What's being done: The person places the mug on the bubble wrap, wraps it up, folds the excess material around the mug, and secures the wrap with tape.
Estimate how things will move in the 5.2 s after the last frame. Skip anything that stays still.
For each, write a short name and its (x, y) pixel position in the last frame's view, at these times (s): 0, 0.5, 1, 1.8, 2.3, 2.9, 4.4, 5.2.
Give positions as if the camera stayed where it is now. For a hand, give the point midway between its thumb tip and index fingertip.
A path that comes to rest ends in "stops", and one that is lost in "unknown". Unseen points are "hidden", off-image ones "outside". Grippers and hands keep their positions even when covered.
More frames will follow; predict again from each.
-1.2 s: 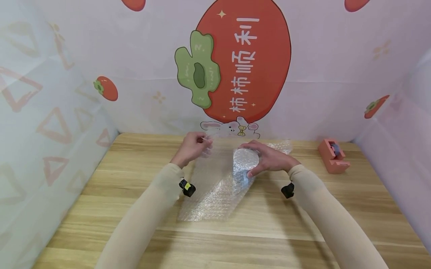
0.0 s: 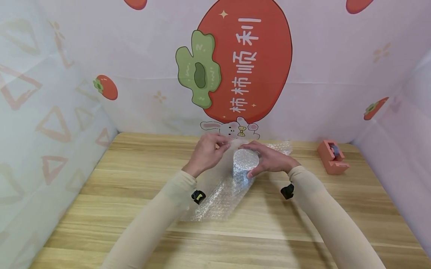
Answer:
bubble wrap sheet: (228, 176) (235, 178) (239, 179) (244, 178) (246, 174) (247, 173) (247, 170) (251, 167)
left hand: (229, 144) (238, 156) (246, 165) (249, 169) (248, 170) (249, 170) (244, 158) (244, 159)
right hand: (239, 163) (240, 164) (240, 165) (240, 164) (247, 161) (252, 157) (255, 157) (276, 155)

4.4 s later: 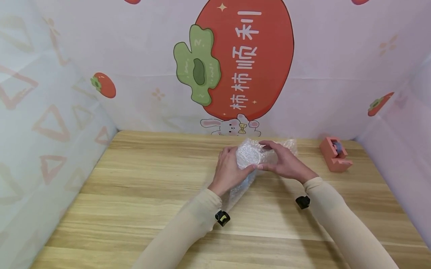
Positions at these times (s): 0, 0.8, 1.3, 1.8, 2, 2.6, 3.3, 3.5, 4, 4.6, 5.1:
right hand: (255, 155) (277, 153) (262, 156) (262, 167) (265, 166) (263, 166) (264, 163) (264, 162) (273, 161) (268, 149) (269, 154)

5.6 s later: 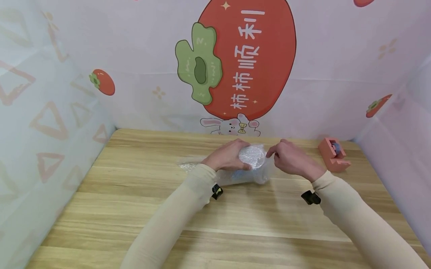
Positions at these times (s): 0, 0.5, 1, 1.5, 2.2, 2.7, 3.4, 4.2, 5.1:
blue and white mug: (250, 163) (250, 163) (250, 163) (249, 164) (248, 164) (248, 163) (248, 164) (244, 165) (243, 157)
bubble wrap sheet: (248, 169) (247, 169) (247, 169) (247, 169) (246, 170) (245, 171) (243, 175) (238, 177) (237, 168)
left hand: (248, 157) (248, 157) (248, 157) (248, 157) (247, 157) (247, 157) (244, 159) (236, 159) (236, 146)
right hand: (271, 158) (272, 161) (268, 157) (260, 149) (256, 157) (260, 159) (253, 157) (250, 156) (249, 144)

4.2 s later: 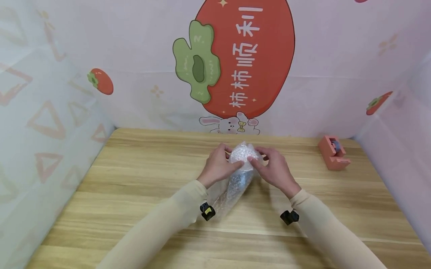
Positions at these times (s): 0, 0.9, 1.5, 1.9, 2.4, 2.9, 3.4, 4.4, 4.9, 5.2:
blue and white mug: (243, 164) (242, 155) stops
bubble wrap sheet: (237, 176) (236, 167) (238, 164) (237, 164) (236, 165) (235, 166) (234, 166) (238, 160) stops
left hand: (235, 158) (235, 145) (232, 169) (233, 174) (231, 176) (228, 175) (225, 174) (225, 176) (231, 167) (235, 155)
right hand: (249, 155) (248, 143) (249, 142) (249, 142) (249, 142) (249, 142) (248, 143) (245, 145) stops

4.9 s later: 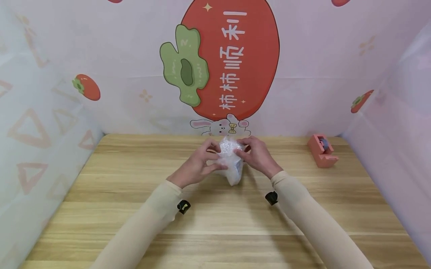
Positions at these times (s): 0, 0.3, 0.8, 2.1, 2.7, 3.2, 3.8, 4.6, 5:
left hand: (222, 169) (225, 157) (224, 152) (226, 145) (223, 153) (226, 157) (226, 161) (226, 156) (224, 152)
right hand: (233, 148) (233, 148) (234, 150) (233, 147) (236, 153) (237, 159) (237, 158) (235, 152) (235, 152)

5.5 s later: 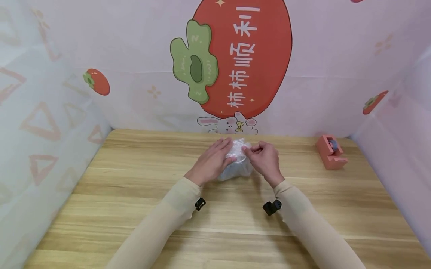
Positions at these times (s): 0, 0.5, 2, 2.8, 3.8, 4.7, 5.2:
right hand: (243, 151) (243, 151) (327, 152) (337, 159) (336, 156) (342, 160) (344, 163)

